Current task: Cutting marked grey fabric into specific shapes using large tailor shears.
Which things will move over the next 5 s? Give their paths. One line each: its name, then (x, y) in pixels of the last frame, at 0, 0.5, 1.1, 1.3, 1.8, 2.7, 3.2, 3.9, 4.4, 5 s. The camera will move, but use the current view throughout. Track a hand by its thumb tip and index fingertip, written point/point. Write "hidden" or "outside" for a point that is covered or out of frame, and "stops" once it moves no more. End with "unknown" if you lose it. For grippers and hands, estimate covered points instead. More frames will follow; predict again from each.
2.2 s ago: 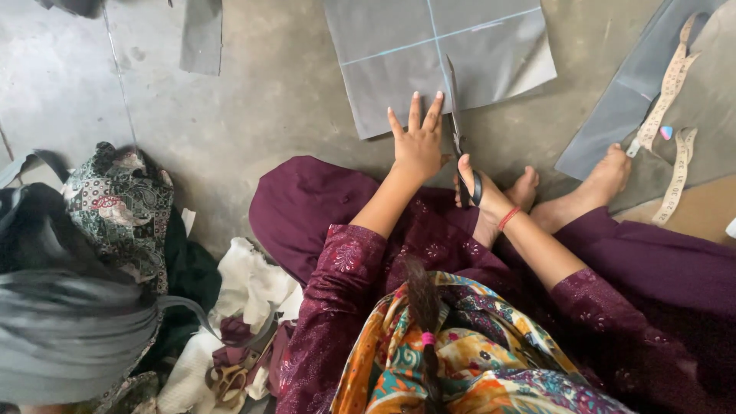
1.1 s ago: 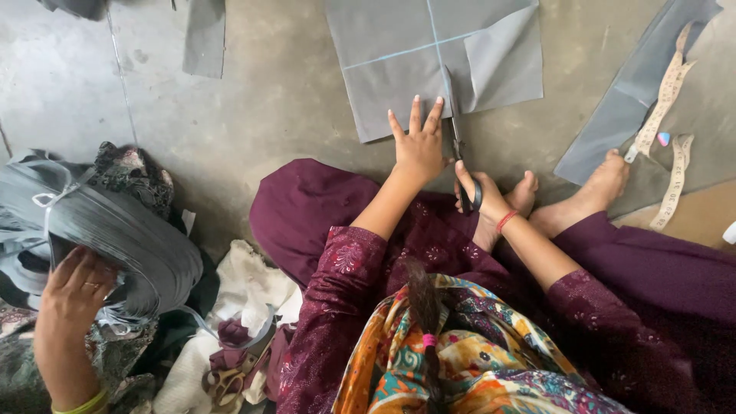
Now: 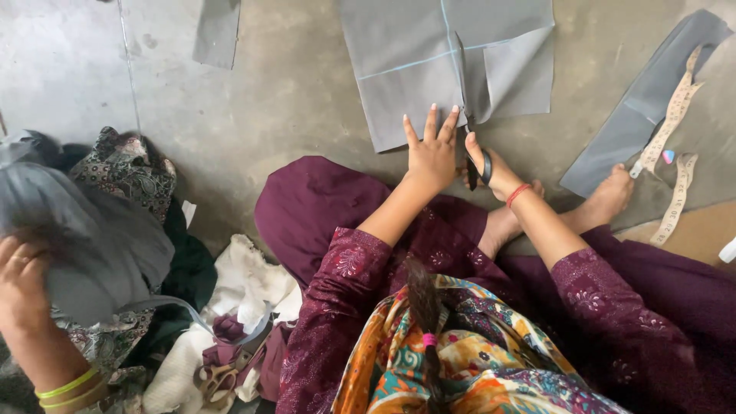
large tailor shears: (469, 124) (471, 130) (466, 107) (465, 103) (462, 88) (460, 71) (460, 68) (461, 53) (453, 38) (447, 23)
marked grey fabric: (449, 60) (445, 59) (444, 55) (444, 50) (441, 52) (437, 50) (437, 52) (431, 50) (425, 53) (425, 49)
left hand: (458, 168)/(452, 123) (461, 177)/(452, 124) (464, 177)/(455, 125) (463, 176)/(458, 124) (467, 177)/(458, 126) (471, 174)/(457, 122) (473, 174)/(457, 121) (475, 171)/(458, 117) stops
right hand: (473, 135)/(461, 166) (468, 140)/(470, 170) (469, 123)/(469, 154) (465, 125)/(471, 154) (467, 105)/(464, 139) (460, 88)/(463, 119) (460, 80)/(468, 114) (457, 72)/(476, 102) (450, 47)/(469, 83) (443, 28)/(453, 68)

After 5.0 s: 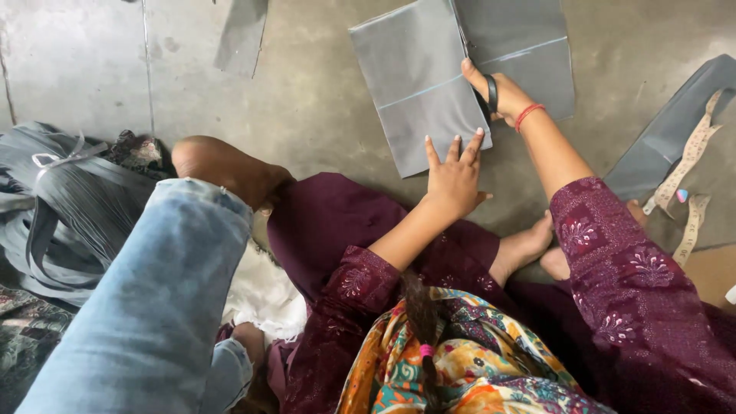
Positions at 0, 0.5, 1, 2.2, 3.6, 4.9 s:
large tailor shears: (469, 55) (473, 47) (469, 26) (566, 94) (455, 188) (448, 178)
marked grey fabric: (446, 78) (448, 74) hidden (474, 93) (449, 103) (452, 102)
grey fabric rectangle with chalk line: hidden hidden hidden (618, 113) (592, 158) (592, 158)
right hand: (466, 61)/(470, 98) (464, 62)/(487, 96) (462, 40)/(480, 79) (547, 101)/(540, 130) (468, 206)/(443, 233) (457, 194)/(437, 213)

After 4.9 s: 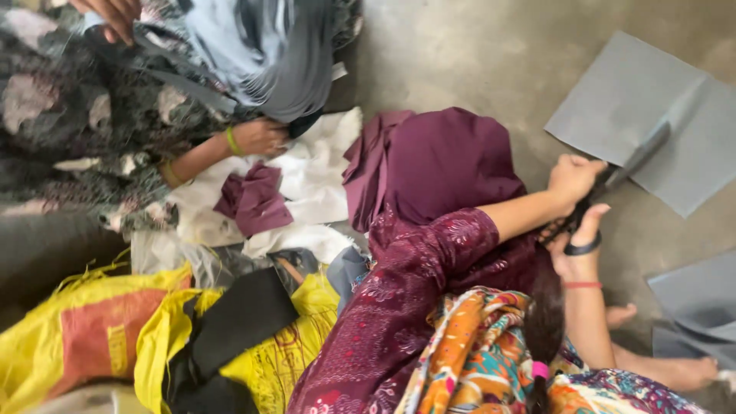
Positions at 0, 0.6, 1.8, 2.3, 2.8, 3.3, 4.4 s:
large tailor shears: (604, 186) (603, 174) (602, 156) (609, 151) (621, 137) (636, 124) (638, 113)
marked grey fabric: (653, 122) (658, 116) (642, 109) (646, 114) (639, 111) (636, 112) (596, 109)
left hand: (601, 161)/(588, 165) (609, 137)/(623, 163) (591, 127)/(606, 149) (593, 135)/(614, 157) (586, 133)/(575, 159) (583, 135)/(575, 163) (564, 145)/(574, 156)
right hand: (604, 206)/(561, 213) (606, 203)/(561, 217) (613, 174)/(561, 190) (613, 163)/(567, 185) (634, 149)/(579, 170) (644, 140)/(586, 165) (651, 124)/(594, 153)

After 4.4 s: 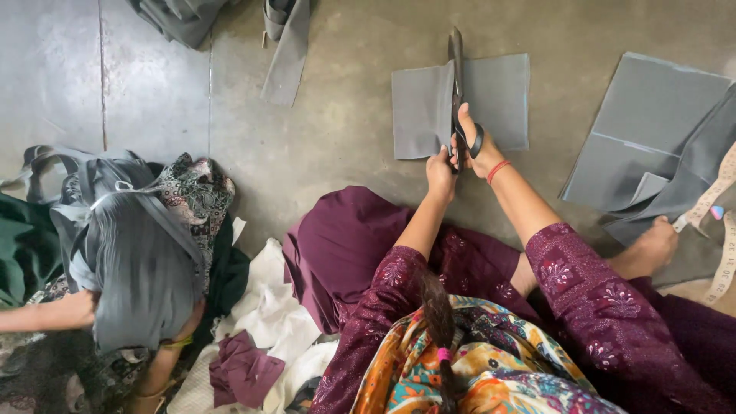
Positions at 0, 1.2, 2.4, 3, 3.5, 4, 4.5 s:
large tailor shears: (457, 101) (627, 231) (612, 218) (604, 214) (601, 222) stops
marked grey fabric: (443, 109) (408, 97) (441, 105) (474, 99) (458, 73) (456, 50) (473, 34)
left hand: (444, 146)/(456, 148) (410, 104)/(409, 101) (439, 139)/(430, 130) (460, 93)/(465, 87) (455, 40)/(454, 42) outside (468, 69)/(484, 56)
right hand: (468, 103)/(456, 142) (617, 271)/(601, 291) (600, 256)/(586, 277) (588, 256)/(579, 275) (583, 265)/(578, 280) stops

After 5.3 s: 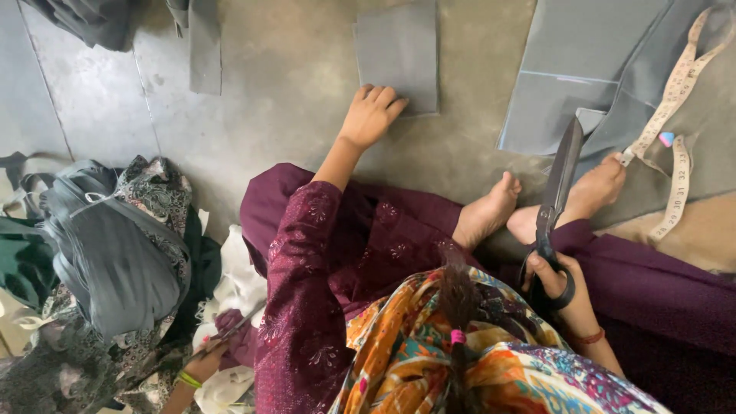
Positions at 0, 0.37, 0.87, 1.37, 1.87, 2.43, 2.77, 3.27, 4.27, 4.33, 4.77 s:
large tailor shears: (549, 214) (543, 210) (534, 208) (529, 210) (530, 215) (528, 216) stops
marked grey fabric: (397, 58) (387, 61) (396, 58) (395, 62) (395, 67) (395, 71) (395, 76) (395, 77) (396, 80) (397, 80) (395, 74)
left hand: (393, 111)/(405, 100) (401, 118)/(401, 106) (409, 98)/(417, 72) (406, 68)/(404, 31) (384, 39)/outside (403, 43)/(404, 9) (408, 60)/(396, 15) (403, 49)/(387, 24) (395, 48)/(380, 28) (394, 45)/(380, 25) (423, 68)/(405, 28)
right hand: (533, 258)/(530, 274) (527, 254)/(524, 268) (518, 251)/(517, 264) (515, 255)/(515, 268) (514, 260)/(513, 268) (511, 260)/(511, 270) stops

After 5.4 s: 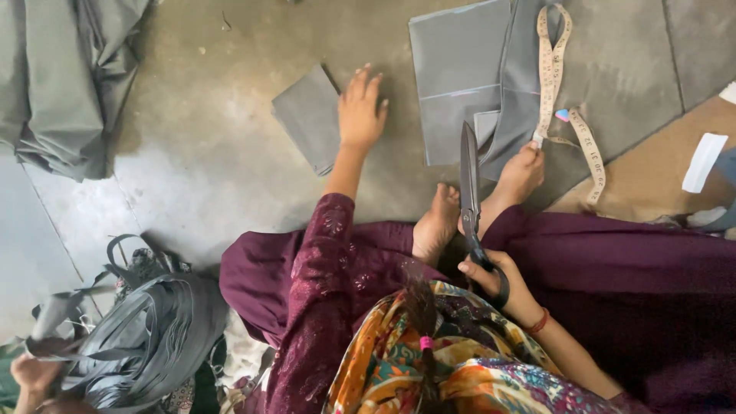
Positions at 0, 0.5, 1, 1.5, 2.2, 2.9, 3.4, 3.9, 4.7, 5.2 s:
large tailor shears: (470, 219) (458, 214) (462, 225) (454, 234) (397, 186) (397, 173) (396, 173) (393, 175) (389, 166) (384, 167)
grey fabric rectangle with chalk line: (458, 87) (437, 69) (332, 98) (359, 109) (363, 113) (364, 115) (365, 114) (363, 115) (363, 118) (354, 120)
left hand: (382, 102)/(372, 72) (403, 58)/(370, 29) (307, 126)/(282, 137) (345, 154)/(338, 160) (352, 149)/(362, 157) (357, 149)/(365, 157) (358, 149)/(366, 158) (359, 151)/(366, 158) (357, 157)/(365, 164) (352, 158)/(348, 165)
right hand: (462, 267)/(466, 275) (454, 267)/(459, 272) (455, 272)/(470, 276) (457, 255)/(463, 272) (414, 190)/(407, 218) (411, 185)/(408, 208) (400, 189)/(409, 211) (401, 191)/(410, 217) (399, 174)/(403, 205) (388, 185)/(402, 208)

